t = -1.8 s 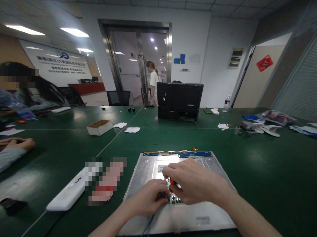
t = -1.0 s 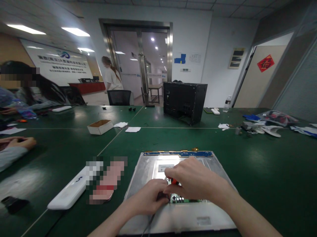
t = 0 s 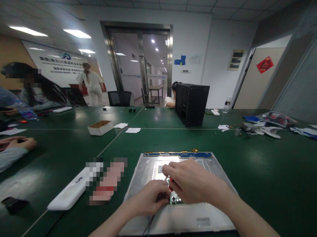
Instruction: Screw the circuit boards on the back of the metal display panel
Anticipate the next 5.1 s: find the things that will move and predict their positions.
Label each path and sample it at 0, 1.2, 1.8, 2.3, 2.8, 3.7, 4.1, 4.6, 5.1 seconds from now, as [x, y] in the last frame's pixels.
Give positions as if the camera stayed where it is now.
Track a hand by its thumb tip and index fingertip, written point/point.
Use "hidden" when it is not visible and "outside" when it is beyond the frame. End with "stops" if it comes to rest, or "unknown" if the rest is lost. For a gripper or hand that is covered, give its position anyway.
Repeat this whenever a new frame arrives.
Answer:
right hand: [172, 185]/[169, 179] [167, 184]/[169, 179] [168, 185]/[172, 182] [168, 191]/[170, 181] [172, 192]/[169, 183] [171, 186]/[170, 181] [168, 188]/[171, 181] stops

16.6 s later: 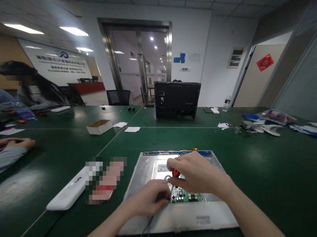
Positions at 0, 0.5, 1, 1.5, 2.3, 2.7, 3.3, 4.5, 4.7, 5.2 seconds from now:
orange and black screwdriver: [175, 175] [190, 153] [198, 155] [200, 150] [201, 153] stops
left hand: [163, 203]/[168, 203] [164, 178]/[165, 177] [167, 166]/[168, 168] [183, 168]/[186, 170] [191, 173]/[194, 173] [191, 173]/[196, 175] [191, 179]/[194, 179] [192, 178]/[193, 177] [194, 179]/[195, 178] [196, 181]/[197, 179]
right hand: [171, 181]/[173, 174] [190, 153]/[195, 152] [200, 155]/[201, 154] [203, 150]/[202, 150] [201, 153]/[200, 153] stops

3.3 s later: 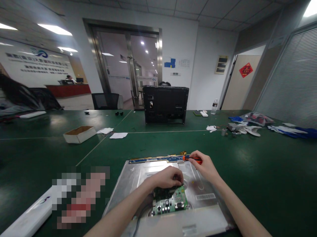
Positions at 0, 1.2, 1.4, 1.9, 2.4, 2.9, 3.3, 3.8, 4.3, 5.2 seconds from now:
orange and black screwdriver: [189, 159] [190, 159] [189, 158] [189, 159] [191, 156] [194, 160] [190, 165] [188, 166] [187, 168] [186, 169]
left hand: [180, 186]/[182, 186] [181, 186]/[182, 184] [182, 186]/[184, 186] [185, 188]/[186, 186] [185, 190]/[187, 187] [183, 187]/[187, 186] [182, 186]/[185, 186] stops
right hand: [190, 159]/[190, 159] [191, 158]/[192, 159] [191, 159]/[191, 159] [190, 160]/[190, 160] [191, 158]/[195, 153] [195, 154]/[198, 146] [189, 162]/[190, 149] [188, 163]/[188, 151] [187, 168]/[186, 152] [185, 170]/[184, 154]

